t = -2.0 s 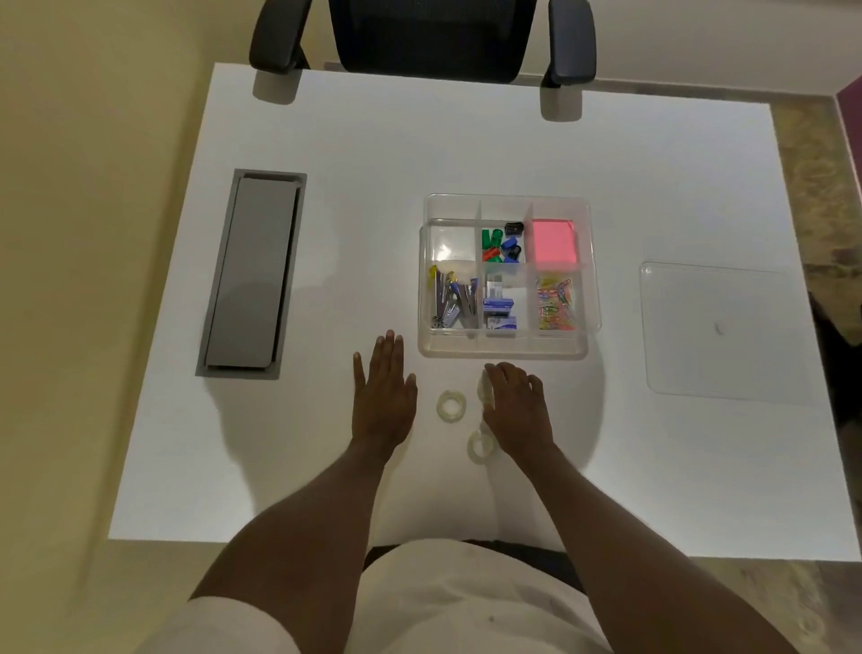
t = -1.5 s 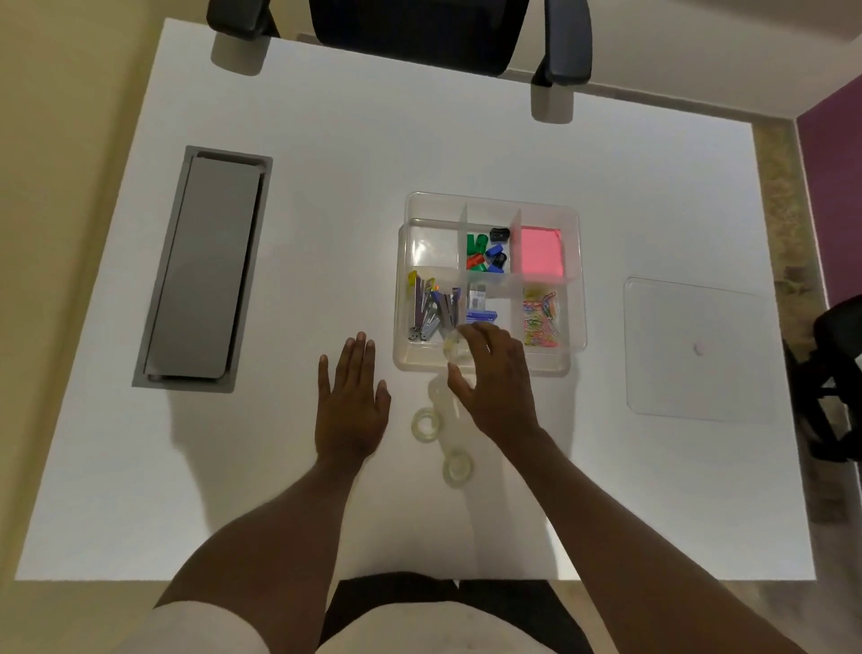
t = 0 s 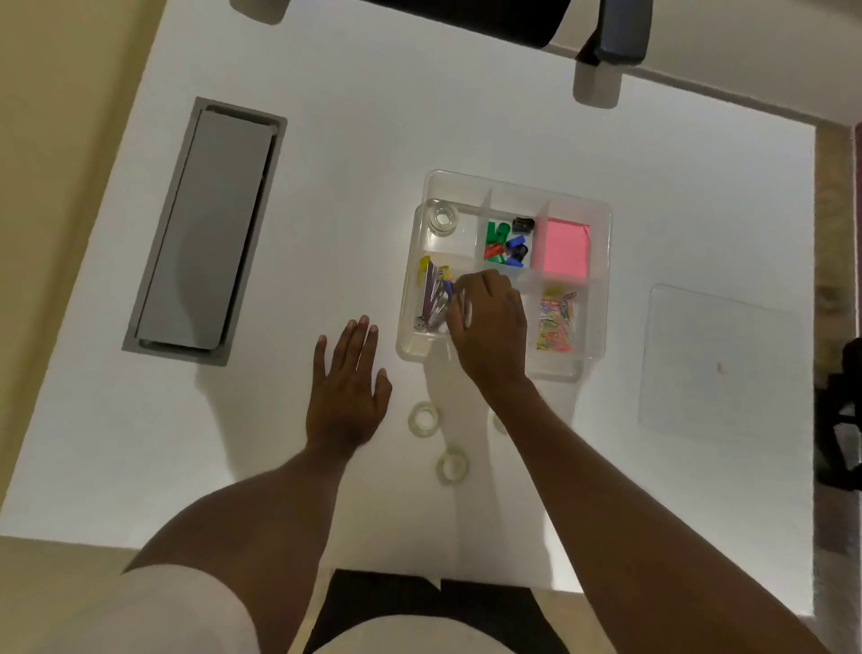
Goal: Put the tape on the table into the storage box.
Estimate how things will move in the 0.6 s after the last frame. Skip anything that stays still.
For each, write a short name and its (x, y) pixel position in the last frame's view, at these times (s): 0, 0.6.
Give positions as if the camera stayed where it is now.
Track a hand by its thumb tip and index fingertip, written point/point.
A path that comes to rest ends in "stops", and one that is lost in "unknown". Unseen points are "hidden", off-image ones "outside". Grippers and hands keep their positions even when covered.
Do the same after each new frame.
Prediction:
right hand: (463, 308)/(465, 297) (493, 438)/(524, 407)

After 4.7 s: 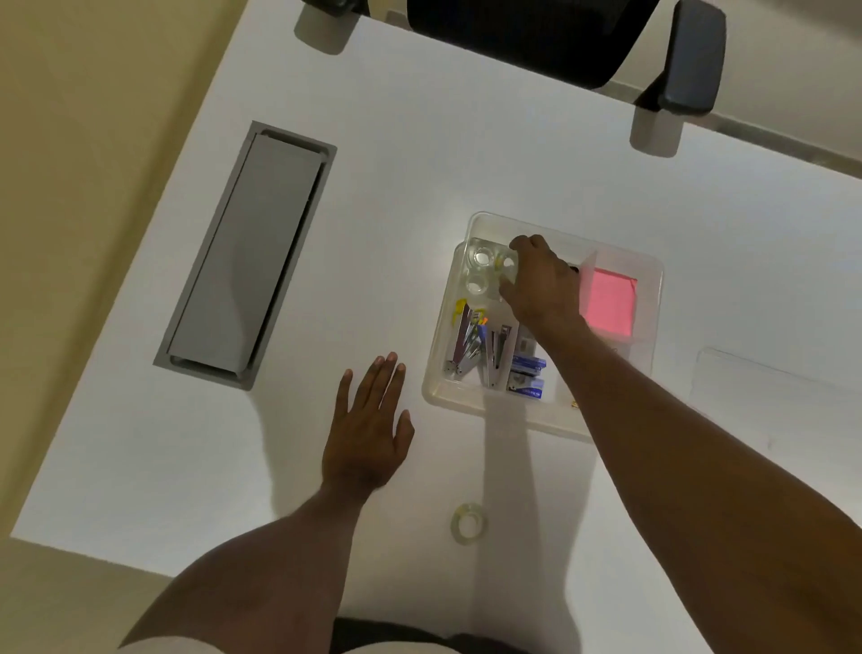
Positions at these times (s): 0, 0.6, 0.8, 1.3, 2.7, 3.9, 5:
clear tape roll: (469, 523) (469, 523) (469, 523) (469, 523) (471, 425) (496, 284) hidden
right hand: (511, 281)/(517, 258) (522, 282)/(521, 265) (518, 290)/(518, 279) (482, 421)/(486, 418) (451, 428)/(478, 397) (486, 283)/(511, 265) (507, 271)/(478, 242)

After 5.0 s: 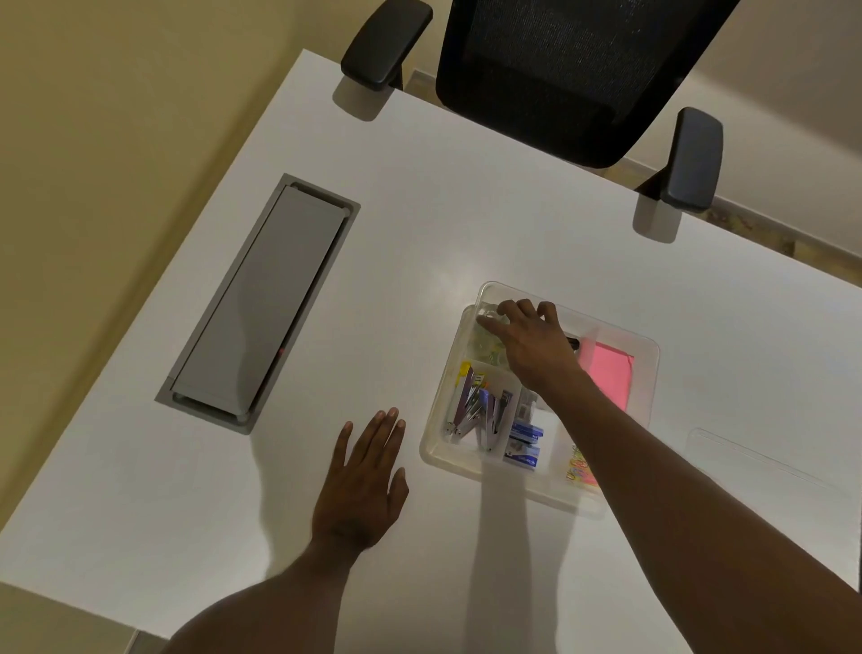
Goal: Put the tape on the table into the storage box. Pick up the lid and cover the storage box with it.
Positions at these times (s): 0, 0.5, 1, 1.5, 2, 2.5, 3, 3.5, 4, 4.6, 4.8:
left hand: (402, 469)/(397, 422) (403, 469)/(397, 424) (404, 470)/(398, 423) (404, 469)/(398, 424) (404, 470)/(398, 424) (404, 470)/(398, 423) (404, 470)/(398, 423) (400, 468)/(396, 421) (401, 481)/(395, 430) (393, 615)/(389, 547) (402, 626)/(394, 556)
right hand: (513, 340)/(486, 309) (514, 348)/(495, 321) (525, 350)/(512, 322) (510, 351)/(476, 333) (501, 356)/(481, 350) (503, 356)/(484, 344) (498, 350)/(495, 345) (514, 378)/(509, 354) (529, 547)/(528, 514) outside/(533, 632) outside/(541, 632)

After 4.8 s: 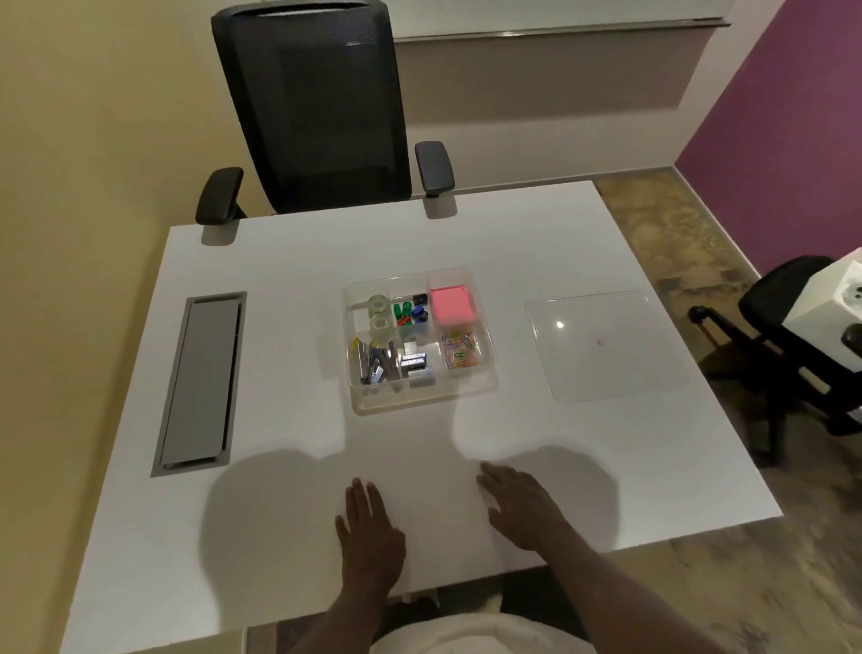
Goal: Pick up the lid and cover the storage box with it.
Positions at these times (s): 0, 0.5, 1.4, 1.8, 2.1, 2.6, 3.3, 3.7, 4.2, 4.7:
clear plastic lid: (599, 342) (599, 342) (597, 347) (595, 356) (585, 333) (529, 291) (424, 252) (424, 292) (421, 328) (414, 329)
left hand: (391, 522)/(364, 481) (472, 460)/(460, 421) (550, 351)/(524, 345) (542, 351)/(529, 350) (523, 341)/(521, 322) (464, 308)/(472, 298) (324, 265)/(336, 269) (347, 297)/(339, 293) (355, 333)/(350, 331) (348, 333)/(346, 334)
right hand: (489, 502)/(481, 467) (565, 432)/(563, 423) (645, 335)/(665, 327) (654, 332)/(667, 332) (665, 317)/(659, 315) (616, 271)/(604, 270) (521, 224)/(509, 224) (501, 263)/(509, 264) (487, 304)/(491, 302) (477, 303)/(480, 304)

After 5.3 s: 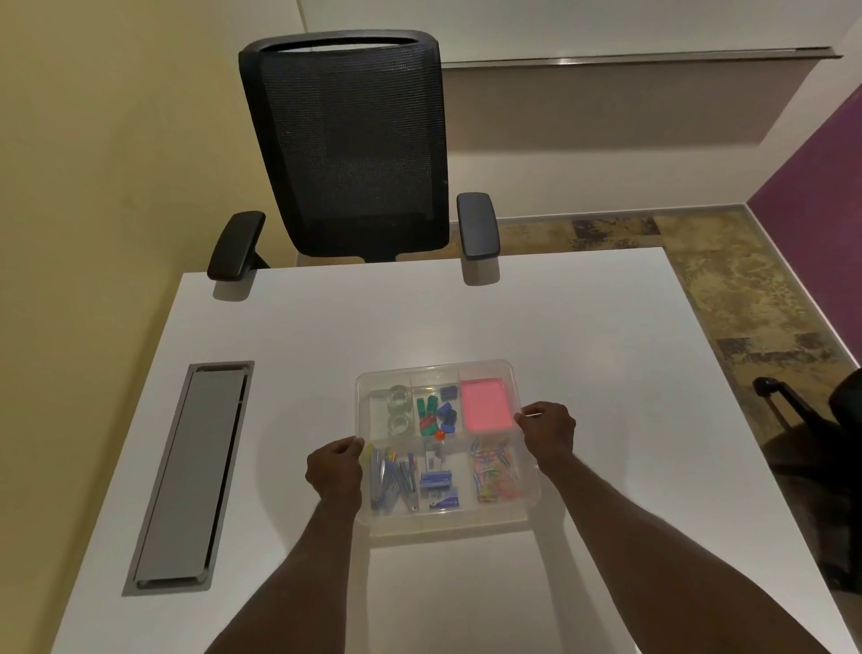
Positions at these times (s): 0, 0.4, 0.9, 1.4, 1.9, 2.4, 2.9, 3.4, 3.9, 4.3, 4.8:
clear plastic lid: (440, 436) (448, 454) (449, 452) (447, 459) (447, 465) (447, 466) (448, 464) (447, 462) stops
clear compartment storage box: (440, 445) (440, 445) (440, 445) (440, 445) (440, 445) (440, 445) (440, 445) (440, 445) (440, 445) (440, 445) (447, 471)
left hand: (363, 444)/(359, 445) (373, 452)/(356, 441) (399, 407)/(376, 385) (405, 425)/(377, 390) (399, 488)/(377, 455) (400, 489)/(376, 455) (397, 464)/(375, 432) (398, 427)/(370, 392) (410, 468)/(387, 425) (455, 535)/(435, 482) (437, 539)/(434, 490)
right hand: (517, 418)/(523, 418) (523, 429)/(535, 417) (488, 408)/(502, 376) (493, 425)/(505, 387) (523, 475)/(535, 477) (530, 476)/(532, 485) (536, 478)/(536, 486) (533, 478)/(532, 488) (528, 491)/(546, 471) (468, 561)/(473, 512) (475, 572)/(467, 523)

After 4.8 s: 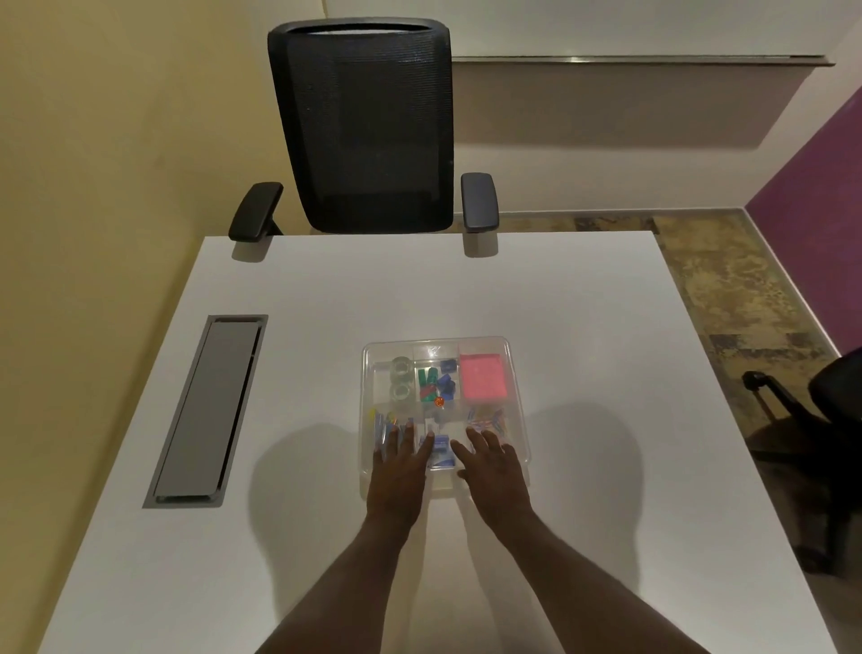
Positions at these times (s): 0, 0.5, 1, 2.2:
clear plastic lid: (439, 402) (434, 358) (432, 334) (433, 329)
clear compartment storage box: (440, 413) (436, 367) (433, 343) (434, 340)
left hand: (428, 471)/(428, 428) (422, 415)/(424, 381) (416, 402)/(420, 367) (417, 398)/(412, 362)
right hand: (461, 500)/(456, 458) (454, 439)/(450, 408) (450, 413)/(447, 381) (491, 438)/(492, 388)

